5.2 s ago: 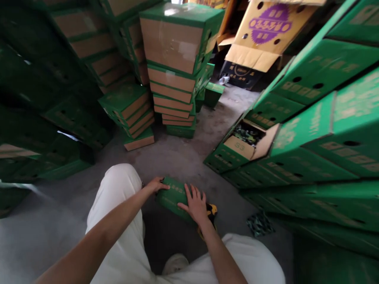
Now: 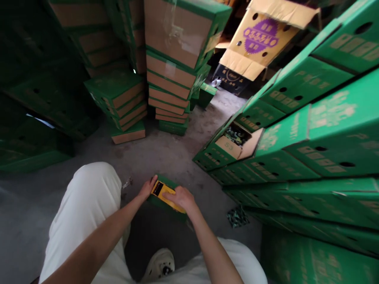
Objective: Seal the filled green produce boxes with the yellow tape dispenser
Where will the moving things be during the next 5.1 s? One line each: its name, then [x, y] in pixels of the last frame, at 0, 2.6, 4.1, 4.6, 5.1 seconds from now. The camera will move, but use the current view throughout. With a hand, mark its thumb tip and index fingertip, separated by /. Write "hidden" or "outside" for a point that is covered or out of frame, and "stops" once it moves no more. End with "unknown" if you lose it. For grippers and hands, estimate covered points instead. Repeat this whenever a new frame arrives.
green produce box: [168, 200] [172, 196] [171, 212] [171, 212] [177, 211]
yellow tape dispenser: [168, 196] [204, 210] [189, 223] [189, 229] [191, 228]
left hand: [157, 175]/[158, 180] [173, 213]/[181, 187] [164, 189]/[162, 190] [161, 185]/[159, 188] [171, 195]/[167, 189]
right hand: [163, 194]/[173, 196] [200, 207]/[206, 210] [189, 223]/[191, 230] [189, 227]/[190, 235] [188, 227]/[190, 234]

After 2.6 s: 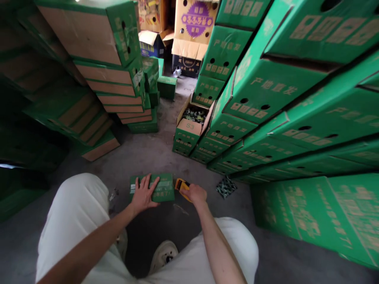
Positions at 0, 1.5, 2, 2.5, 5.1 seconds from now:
green produce box: [153, 189] [150, 202] [150, 202] [156, 199] hidden
yellow tape dispenser: [185, 190] [134, 204] [146, 207] [155, 200] [155, 186]
left hand: [159, 203]/[159, 177] [142, 184]/[142, 186] [142, 183]/[142, 186] [153, 187]/[151, 184] unknown
right hand: [181, 189]/[188, 189] [163, 204]/[170, 210] [168, 209]/[174, 216] [169, 209]/[175, 215] [170, 198]/[178, 204]

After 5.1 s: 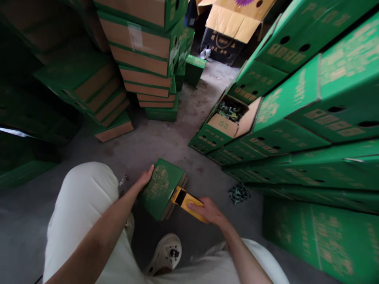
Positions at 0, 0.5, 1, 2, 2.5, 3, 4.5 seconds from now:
green produce box: hidden [165, 190] [164, 188] [165, 187] [168, 187] [151, 164] [22, 36]
yellow tape dispenser: [190, 204] [180, 196] [207, 220] [202, 186] [194, 187] stops
right hand: [189, 205]/[195, 211] [166, 187]/[172, 195] [203, 218]/[211, 224] [193, 191]/[195, 188] [172, 185]/[172, 185] [163, 181]/[162, 174] [248, 129]/[252, 135]

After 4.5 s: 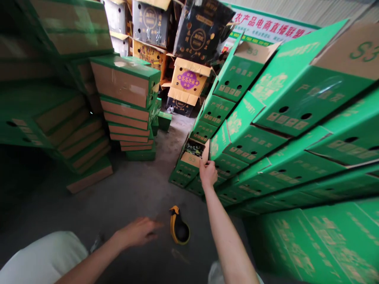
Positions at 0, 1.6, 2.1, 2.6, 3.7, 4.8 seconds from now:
green produce box: [193, 159] [152, 236] [152, 238] [152, 232] [155, 236] [154, 232]
right hand: [203, 160]/[206, 163] [172, 233]/[176, 243] [147, 267]/[154, 260] [150, 241]/[155, 221] [139, 249]/[149, 222] [162, 218]/[163, 218]

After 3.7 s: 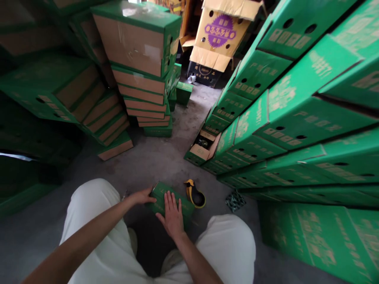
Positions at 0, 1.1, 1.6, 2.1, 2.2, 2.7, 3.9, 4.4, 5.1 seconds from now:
yellow tape dispenser: [195, 195] [195, 195] [198, 193] [201, 190] [195, 194] [178, 205] [176, 204] [179, 207] [173, 209]
left hand: [157, 201]/[158, 185] [167, 195]/[171, 184] [166, 194]/[169, 182] [166, 194]/[168, 182] [166, 195]/[169, 182] [157, 182]/[160, 179] [158, 197]/[159, 198] [142, 180]/[143, 181] [152, 188]/[151, 184]
right hand: [157, 212]/[166, 194] [178, 192]/[179, 192] unknown

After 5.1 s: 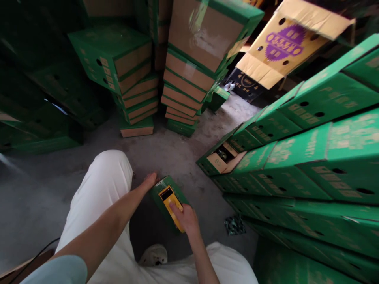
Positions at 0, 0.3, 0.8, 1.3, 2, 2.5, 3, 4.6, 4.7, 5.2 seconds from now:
yellow tape dispenser: [172, 207] [173, 206] [188, 227] [191, 235] [215, 264] [202, 235] [209, 222] [200, 208] [192, 201] [189, 199]
green produce box: [168, 202] [171, 202] [172, 202] [171, 203] [172, 204] [174, 205] [179, 199] [170, 193] [167, 188] [169, 188]
left hand: [159, 179]/[158, 175] [167, 178]/[165, 175] [168, 178]/[166, 175] [175, 208]/[185, 199] [178, 239]/[191, 218] [169, 232]/[190, 212] [178, 198]/[174, 177] [161, 176]/[159, 172] [160, 170]/[157, 166] [168, 175]/[160, 166]
right hand: [172, 202]/[176, 212] [171, 201]/[176, 210] [187, 222]/[190, 234] [191, 233]/[192, 242] [212, 259]/[208, 263] [201, 226]/[205, 237] [212, 219]/[205, 226] [197, 206]/[204, 213] [189, 201]/[195, 207] [191, 203]/[194, 207]

